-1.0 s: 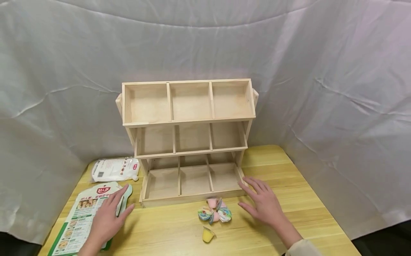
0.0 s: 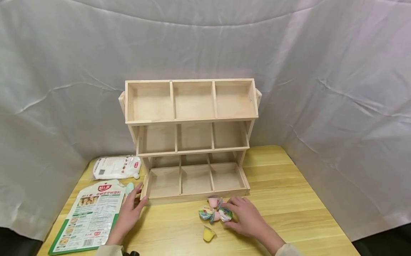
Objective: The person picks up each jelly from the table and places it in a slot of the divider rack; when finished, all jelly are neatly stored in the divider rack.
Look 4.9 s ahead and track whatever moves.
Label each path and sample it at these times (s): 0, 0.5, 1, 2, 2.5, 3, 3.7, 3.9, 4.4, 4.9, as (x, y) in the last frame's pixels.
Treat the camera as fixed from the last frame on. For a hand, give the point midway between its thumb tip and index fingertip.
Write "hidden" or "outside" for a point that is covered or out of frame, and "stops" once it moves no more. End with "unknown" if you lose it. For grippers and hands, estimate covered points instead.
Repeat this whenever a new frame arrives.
white jelly cup: (225, 215) (225, 214) (226, 216) (227, 214) (227, 203) (222, 199) (192, 187) (187, 184) (174, 181) (162, 177)
right hand: (223, 215) (222, 215) (223, 218) (225, 214) (226, 202) (220, 201) (191, 188) (184, 186) (173, 182) (160, 178)

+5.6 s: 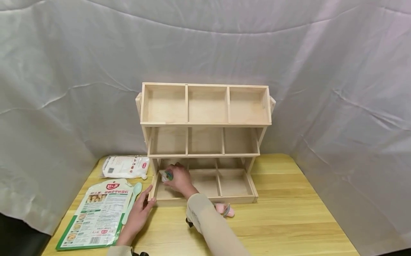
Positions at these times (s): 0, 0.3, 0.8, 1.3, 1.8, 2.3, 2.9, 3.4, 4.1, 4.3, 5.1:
right hand: (166, 178) (167, 179) (167, 182) (166, 181) (175, 178) (206, 191) (227, 204) (228, 208) (227, 209) (227, 209) (232, 207)

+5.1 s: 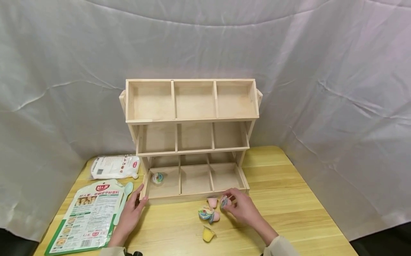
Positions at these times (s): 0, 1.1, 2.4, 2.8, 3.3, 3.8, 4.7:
pink jelly cup: (225, 202) (223, 193) (188, 185) (182, 185) (177, 182) (173, 182) (171, 184)
right hand: (224, 201) (222, 194) (188, 186) (181, 186) (174, 183) (170, 182) (169, 185)

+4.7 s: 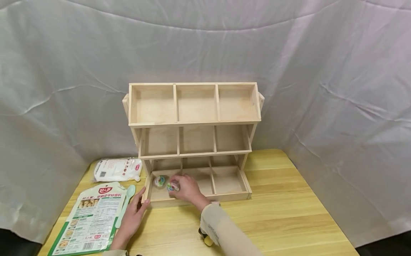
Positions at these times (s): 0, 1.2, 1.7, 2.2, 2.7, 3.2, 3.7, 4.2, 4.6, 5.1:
pink jelly cup: (214, 207) (214, 207) (214, 207) (214, 207) (214, 207) (214, 206) (218, 208) (220, 210) stops
right hand: (171, 188) (170, 190) (170, 189) (180, 185) (206, 196) (215, 205) (219, 206) (221, 210) stops

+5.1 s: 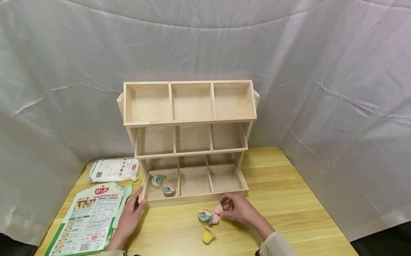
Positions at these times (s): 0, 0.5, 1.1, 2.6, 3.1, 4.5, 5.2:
pink jelly cup: (220, 209) (217, 197) (207, 185) (197, 176) stops
right hand: (221, 209) (218, 198) (208, 186) (194, 176) stops

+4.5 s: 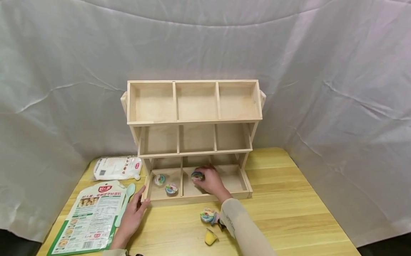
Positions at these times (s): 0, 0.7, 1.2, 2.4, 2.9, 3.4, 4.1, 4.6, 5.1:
pink jelly cup: (216, 218) (216, 218) (216, 218) (217, 217) (218, 215) (219, 210) (217, 199) (210, 193) (209, 183)
right hand: (195, 177) (196, 177) (202, 182) (213, 214) (213, 214) (215, 208) (215, 198) (210, 191) (208, 182)

